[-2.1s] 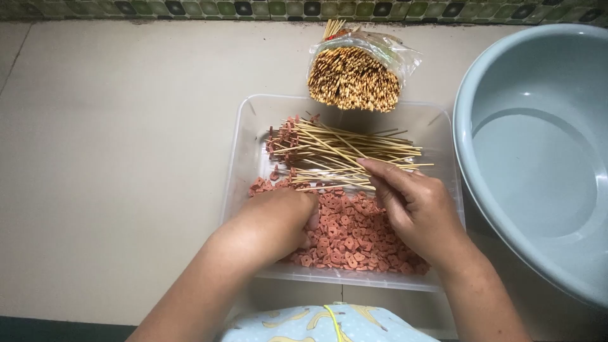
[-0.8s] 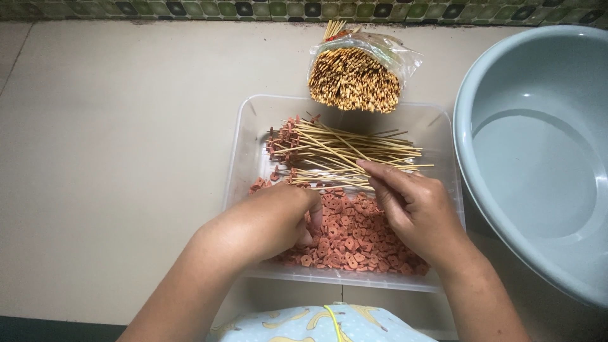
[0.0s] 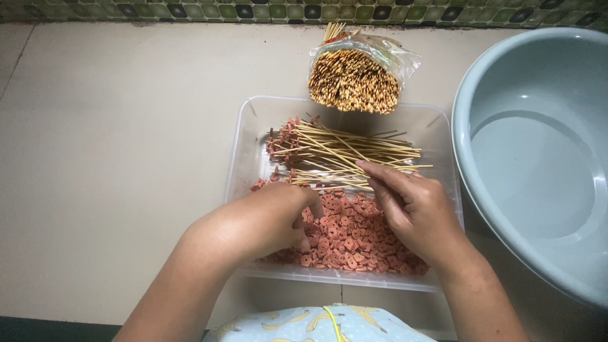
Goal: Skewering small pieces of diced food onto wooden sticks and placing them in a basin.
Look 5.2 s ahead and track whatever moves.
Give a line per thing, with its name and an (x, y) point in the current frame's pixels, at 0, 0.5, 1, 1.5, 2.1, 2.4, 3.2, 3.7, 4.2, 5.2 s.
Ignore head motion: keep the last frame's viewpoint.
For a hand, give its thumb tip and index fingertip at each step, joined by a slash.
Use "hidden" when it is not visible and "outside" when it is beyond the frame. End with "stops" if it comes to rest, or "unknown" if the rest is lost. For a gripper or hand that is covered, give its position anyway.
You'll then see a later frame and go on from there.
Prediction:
left hand: (303, 246)/(317, 222) (325, 143)/(320, 131) (305, 119)/(295, 110) (311, 126)/(308, 113) (324, 134)/(320, 116) (337, 153)/(330, 132) (319, 144)/(314, 136) (291, 129)/(309, 126) (322, 115)/(321, 87) (330, 91)/(329, 94)

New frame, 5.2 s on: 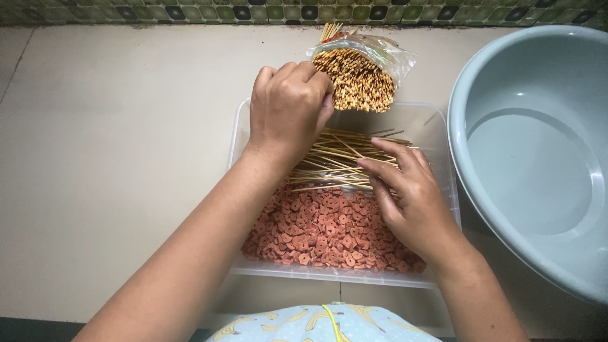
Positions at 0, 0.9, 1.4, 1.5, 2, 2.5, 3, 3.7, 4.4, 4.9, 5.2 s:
thin wooden skewer: hidden hidden (356, 115) (366, 121) (356, 156) stops
left hand: (325, 90)/(324, 93) (342, 65)/(323, 73) (365, 68)/(352, 52) (355, 70)/(350, 55) (312, 139)/(329, 149) (345, 249)/(341, 224) (319, 238)/(325, 232) (318, 232)/(325, 238) (306, 236)/(323, 232) (310, 231)/(332, 226) (324, 216)/(338, 215)
right hand: (373, 182)/(358, 162) (373, 182)/(358, 162) (374, 176)/(370, 140) (379, 174)/(372, 138) (378, 182)/(362, 155) stops

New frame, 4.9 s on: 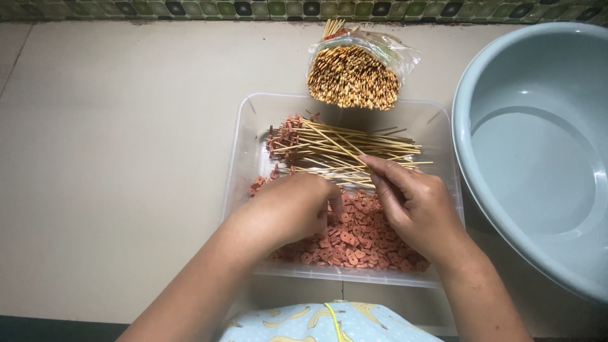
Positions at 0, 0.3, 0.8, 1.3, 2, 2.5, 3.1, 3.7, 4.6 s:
left hand: (312, 230)/(335, 225) (326, 214)/(341, 213) (328, 231)/(344, 224) (319, 241)/(350, 220) (307, 115)/(297, 102) (306, 117)/(293, 104) (317, 128)/(318, 115) (346, 169)/(345, 150) (315, 119)/(311, 118)
right hand: (377, 182)/(363, 157) (377, 182)/(363, 157) (377, 183)/(364, 157) (376, 183)/(364, 158) (384, 188)/(361, 153) (383, 192)/(358, 156) (385, 192)/(360, 156) (376, 191)/(355, 161) (382, 175)/(370, 147)

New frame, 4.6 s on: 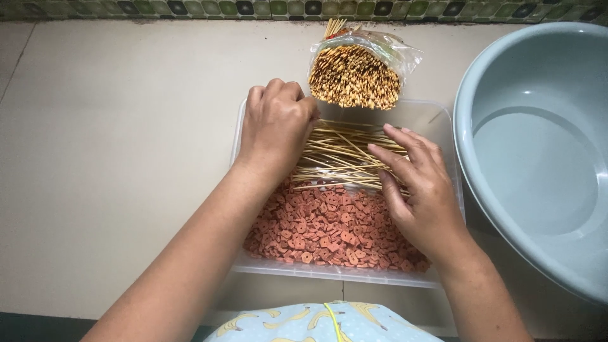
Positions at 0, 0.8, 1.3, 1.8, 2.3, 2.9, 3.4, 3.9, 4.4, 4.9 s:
thin wooden skewer: hidden hidden hidden (373, 149) (374, 154) (386, 147) (386, 145) (393, 142) (365, 146) (361, 151)
left hand: (316, 117)/(312, 117) (334, 81)/(332, 83) (402, 124)/(403, 127) (419, 243)/(416, 241) (408, 260)/(417, 269) (366, 252)/(363, 252) (348, 251)/(367, 251) (364, 216)/(378, 205) (329, 114)/(332, 98) (310, 100)/(304, 91)
right hand: (383, 174)/(371, 146) (382, 174)/(368, 152) (385, 173)/(375, 160) (393, 167)/(377, 153) (382, 181)/(373, 159) (391, 168)/(380, 152) (391, 166)/(380, 153) (398, 163)/(382, 150) (387, 181)/(370, 144) (391, 188)/(367, 149)

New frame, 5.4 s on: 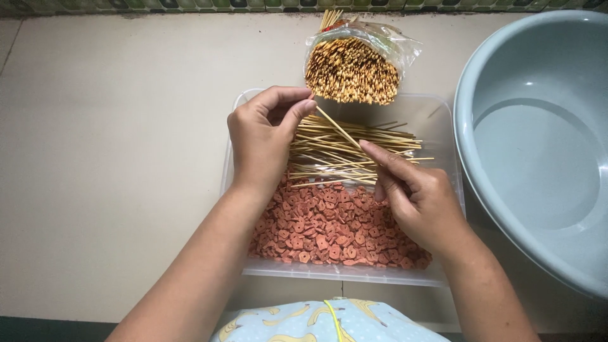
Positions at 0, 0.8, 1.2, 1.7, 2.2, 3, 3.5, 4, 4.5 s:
thin wooden skewer: (359, 147) (364, 139) (353, 120) hidden hidden hidden hidden hidden hidden
left hand: (315, 102)/(311, 93) (314, 101)/(308, 92) (289, 102)/(295, 94) (293, 111)/(297, 102) (316, 115)/(322, 106) (330, 92)/(329, 103) (330, 86)/(329, 99) (335, 85)/(338, 95) (366, 82)/(370, 91)
right hand: (388, 181)/(363, 145) (397, 166)/(373, 134) (399, 137)/(387, 135) (384, 135)/(374, 134) (381, 137)/(372, 128) (383, 135)/(372, 133) (383, 136)/(370, 133) stops

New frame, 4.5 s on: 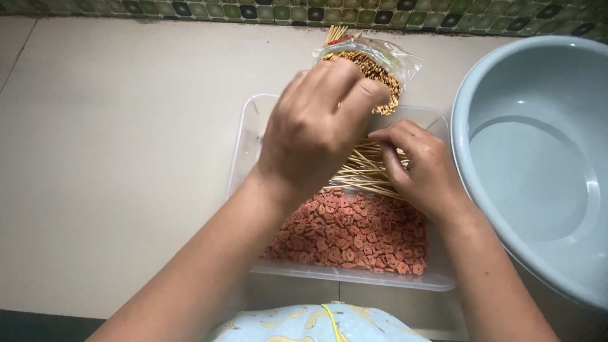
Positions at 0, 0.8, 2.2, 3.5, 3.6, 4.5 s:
left hand: (372, 91)/(374, 99) (359, 227)/(355, 222) (329, 252)/(337, 244) (328, 261)/(342, 252) (334, 250)/(347, 243) (316, 123)/(312, 108)
right hand: (384, 147)/(369, 138) (371, 177)/(367, 190) (377, 165)/(364, 169) (375, 170)/(363, 173) (375, 169)/(363, 173) (377, 175)/(359, 147)

